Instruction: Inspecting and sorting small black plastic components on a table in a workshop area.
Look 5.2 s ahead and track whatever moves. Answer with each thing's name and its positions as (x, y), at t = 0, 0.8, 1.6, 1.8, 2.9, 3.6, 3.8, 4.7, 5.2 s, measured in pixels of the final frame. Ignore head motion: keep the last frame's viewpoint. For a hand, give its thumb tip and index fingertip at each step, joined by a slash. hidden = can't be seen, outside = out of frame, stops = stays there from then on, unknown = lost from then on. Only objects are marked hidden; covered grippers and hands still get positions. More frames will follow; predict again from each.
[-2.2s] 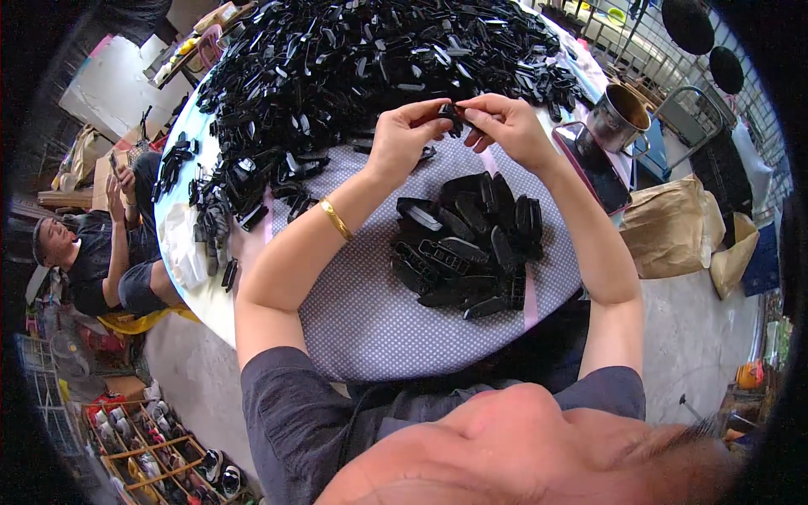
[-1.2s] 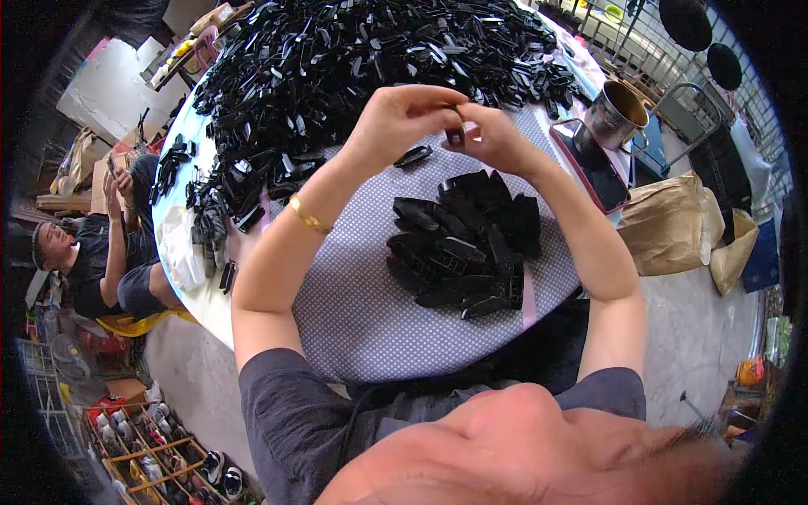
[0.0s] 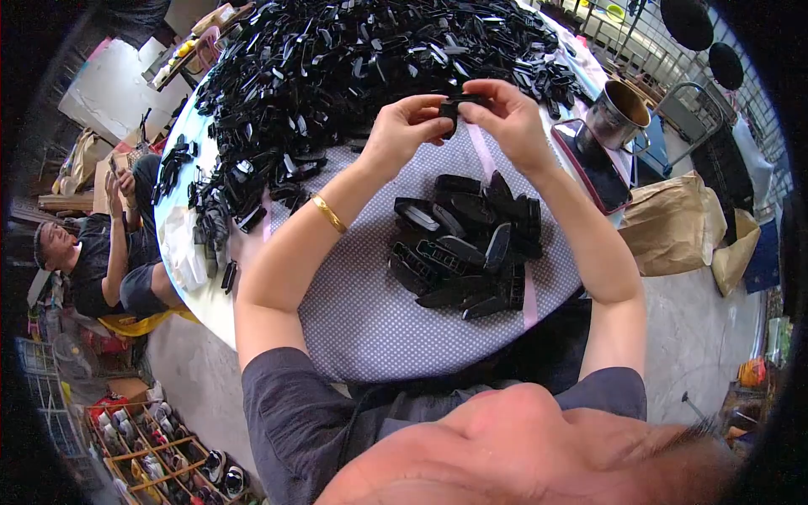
black plastic clip: (448, 115) (454, 111) (511, 211) (551, 244) stops
black plastic clip: hidden hidden hidden (430, 116) (441, 121) (450, 114) (449, 116) (463, 108) (445, 117)
left hand: (447, 127)/(444, 106) (437, 106)/(443, 92) (489, 220)/(510, 194) (410, 141)/(423, 125) (439, 129)/(443, 111) (434, 113)/(440, 98) (430, 108)/(439, 96) (452, 116)/(464, 104) (458, 119)/(461, 104)
right hand: (466, 109)/(464, 87) (449, 124)/(451, 103) (484, 110)/(482, 92) (483, 116)/(480, 98) (472, 99)/(465, 93) (451, 120)/(453, 109) (447, 131)/(448, 120) (443, 129)/(438, 128) (448, 142)/(448, 78)

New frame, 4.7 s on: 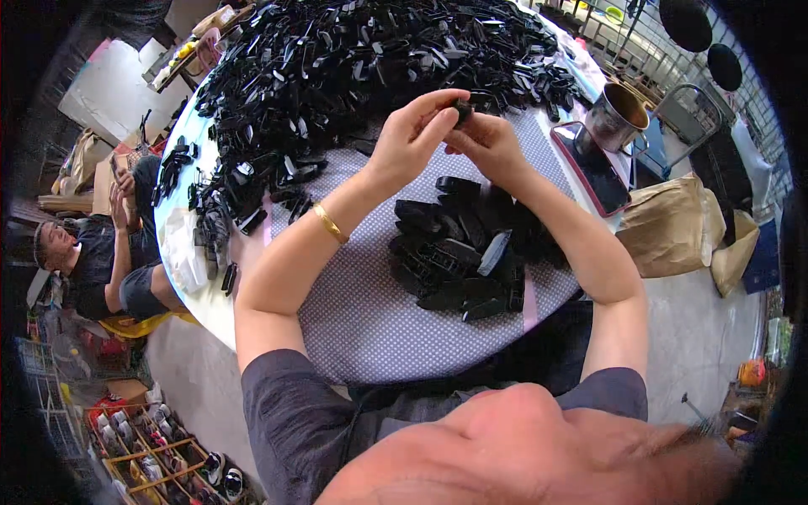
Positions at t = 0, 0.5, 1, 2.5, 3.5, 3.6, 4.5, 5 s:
black plastic clip: (462, 111) (445, 119) hidden hidden hidden hidden hidden hidden
black plastic clip: hidden hidden hidden (433, 134) (442, 128) (443, 127) (451, 122) (455, 120)
left hand: (452, 118)/(463, 107) (457, 121)/(460, 107) (470, 127)/(476, 131) (437, 118)/(443, 117) (447, 135)/(450, 119) (447, 134)/(451, 119) (442, 125)/(442, 105) (437, 111)/(448, 96)
right hand: (443, 132)/(437, 130) (447, 145)/(448, 80) (436, 152)/(414, 110) (457, 122)/(449, 103) (460, 146)/(460, 134) (459, 140)/(459, 131) (459, 120)/(454, 117) (444, 137)/(445, 130)

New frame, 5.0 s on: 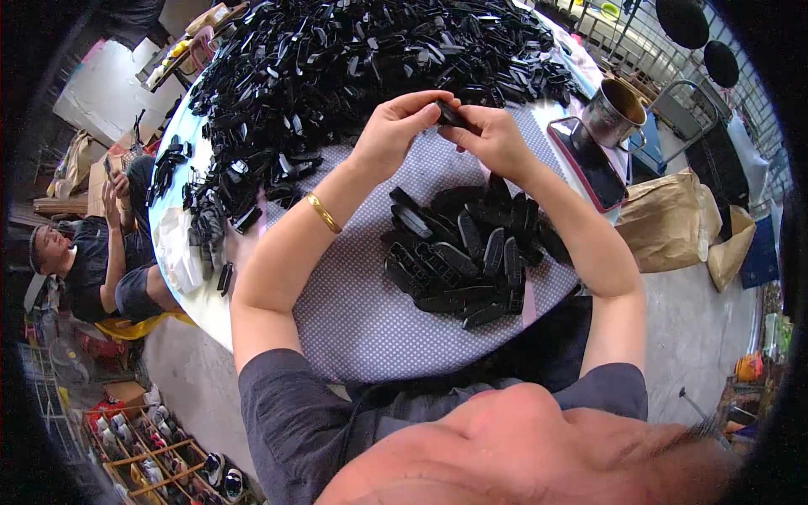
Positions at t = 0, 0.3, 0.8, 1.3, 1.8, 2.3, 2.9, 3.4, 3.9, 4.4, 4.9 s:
black plastic clip: (452, 116) (447, 117) (475, 175) (475, 175) (475, 175) (475, 175) (475, 175) (475, 175) (475, 175) hidden hidden
black plastic clip: hidden hidden hidden (434, 122) (442, 141) (433, 118) (442, 109) (452, 111) (443, 115) (477, 185) hidden
left hand: (434, 107)/(445, 93) (437, 110)/(446, 97) (461, 147)/(462, 149) (438, 133)/(434, 117) (438, 153)/(441, 132) (423, 100)/(419, 93) (441, 118)/(450, 102) (434, 109)/(440, 97) (436, 111)/(443, 101) (490, 199)/(500, 187) (450, 146)/(450, 124)
right hand: (440, 134)/(441, 126) (445, 137)/(446, 114) (470, 113)/(476, 99) (515, 89)/(512, 81) (503, 98)/(493, 72) (451, 121)/(442, 112) (455, 107)/(447, 106) (446, 115)/(454, 107) (447, 124)/(449, 124) (515, 67)/(538, 65) (453, 94)/(452, 76)

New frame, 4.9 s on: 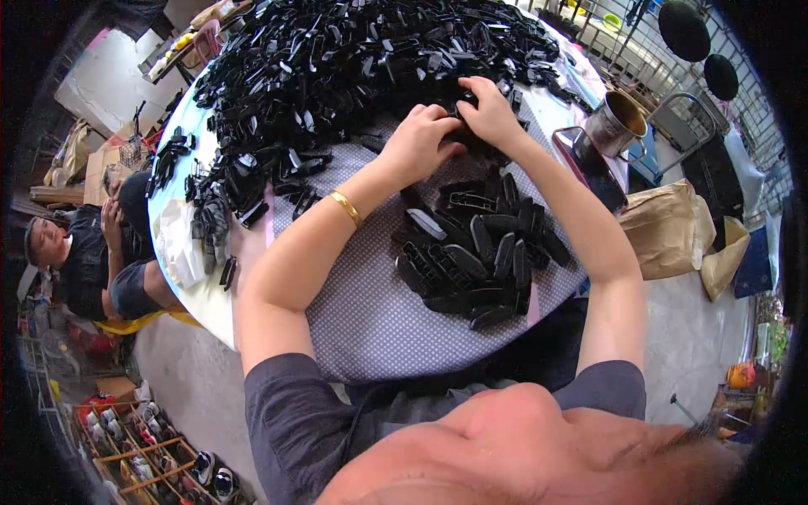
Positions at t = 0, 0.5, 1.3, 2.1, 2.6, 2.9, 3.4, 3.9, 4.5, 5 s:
black plastic clip: hidden (451, 148) (450, 152) (434, 132) (442, 132) (449, 137) (448, 141) (437, 137) (469, 206) hidden
left hand: (457, 151)/(458, 129) (459, 171)/(442, 147) (440, 144)/(445, 134) (426, 136)/(419, 107) (432, 135)/(424, 102) (436, 131)/(440, 105) (443, 136)/(452, 123) (448, 149)/(454, 126) (478, 226)/(486, 201) (459, 150)/(469, 143)
right hand: (461, 100)/(461, 81) (469, 123)/(478, 112) (456, 137)/(452, 118) (450, 149)/(442, 128) (445, 149)/(445, 127) (437, 162)/(437, 149) (435, 156)/(431, 142) (438, 155)/(428, 138) (488, 121)/(493, 107) (492, 119)/(481, 103)

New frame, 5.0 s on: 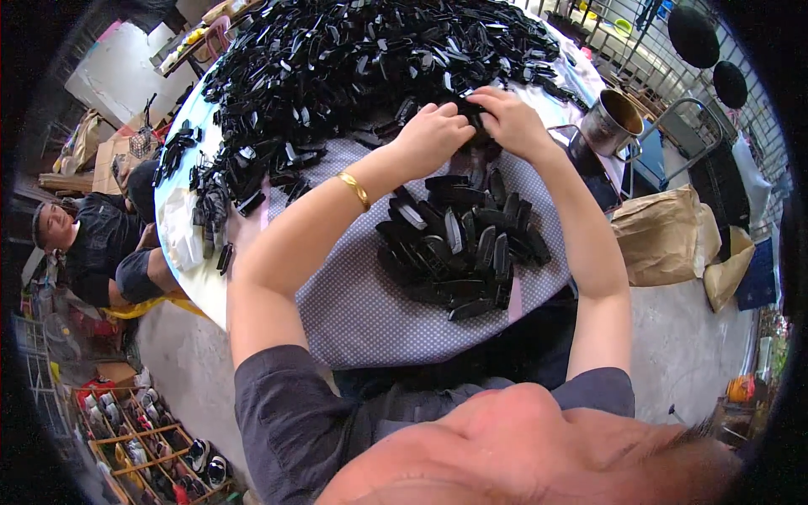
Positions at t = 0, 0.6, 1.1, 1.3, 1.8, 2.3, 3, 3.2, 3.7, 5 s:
black plastic clip: hidden (442, 119) (435, 119) (438, 125) (438, 120) (439, 112) (444, 133) (451, 184) hidden hidden
black plastic clip half: (472, 106) (471, 84) (475, 102) (464, 103) (450, 123) (446, 114) (444, 133) (451, 184) hidden hidden
black plastic clip: hidden hidden hidden hidden hidden hidden hidden hidden (488, 136) (442, 117)
left hand: (449, 145)/(460, 138) (434, 127)/(438, 122) (435, 127)/(440, 116) (439, 135)/(441, 116) (431, 128)/(431, 106) (422, 113)/(427, 97) (439, 116)/(446, 103) (466, 164)/(466, 162) (482, 139)/(473, 131) (435, 119)/(442, 104)
right hand: (484, 115)/(473, 99) (463, 103)/(466, 80) (454, 120)/(457, 98) (449, 127)/(448, 93) (453, 109)/(445, 113) (442, 120)/(446, 113) (476, 129)/(473, 116) (498, 120)/(497, 112) (499, 109)/(494, 102) (445, 128)/(445, 113)

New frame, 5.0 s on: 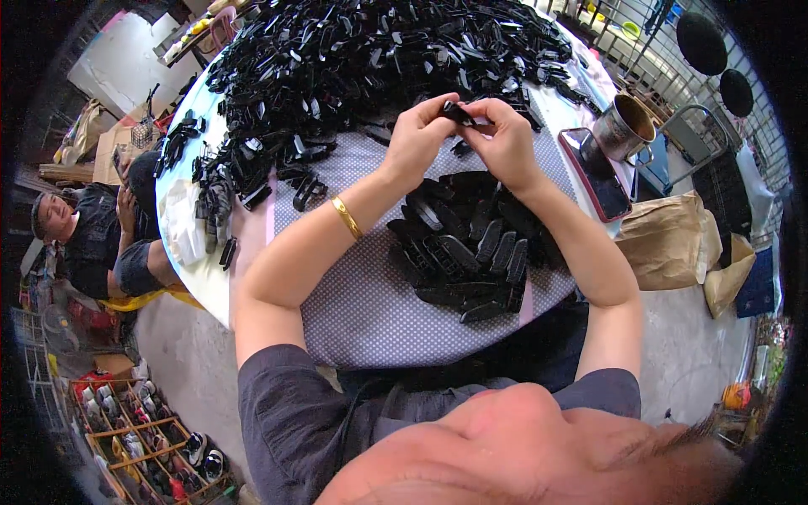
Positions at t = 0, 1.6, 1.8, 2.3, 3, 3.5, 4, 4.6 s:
black plastic clip: hidden (457, 134) (456, 138) (448, 109) (456, 107) (463, 106) hidden hidden
left hand: (450, 116)/(457, 101) (465, 149)/(454, 129) (457, 153)/(450, 127) (447, 120)/(446, 101) (449, 111)/(451, 95) (451, 99)/(463, 91) (476, 175)/(489, 160) (467, 151)/(470, 136)
right hand: (460, 126)/(460, 111) (513, 97)/(510, 88) (493, 111)/(495, 100) (464, 111)/(456, 107) (468, 109)/(457, 111) (455, 124)/(453, 118) (532, 104)/(531, 89) (508, 96)/(498, 85)

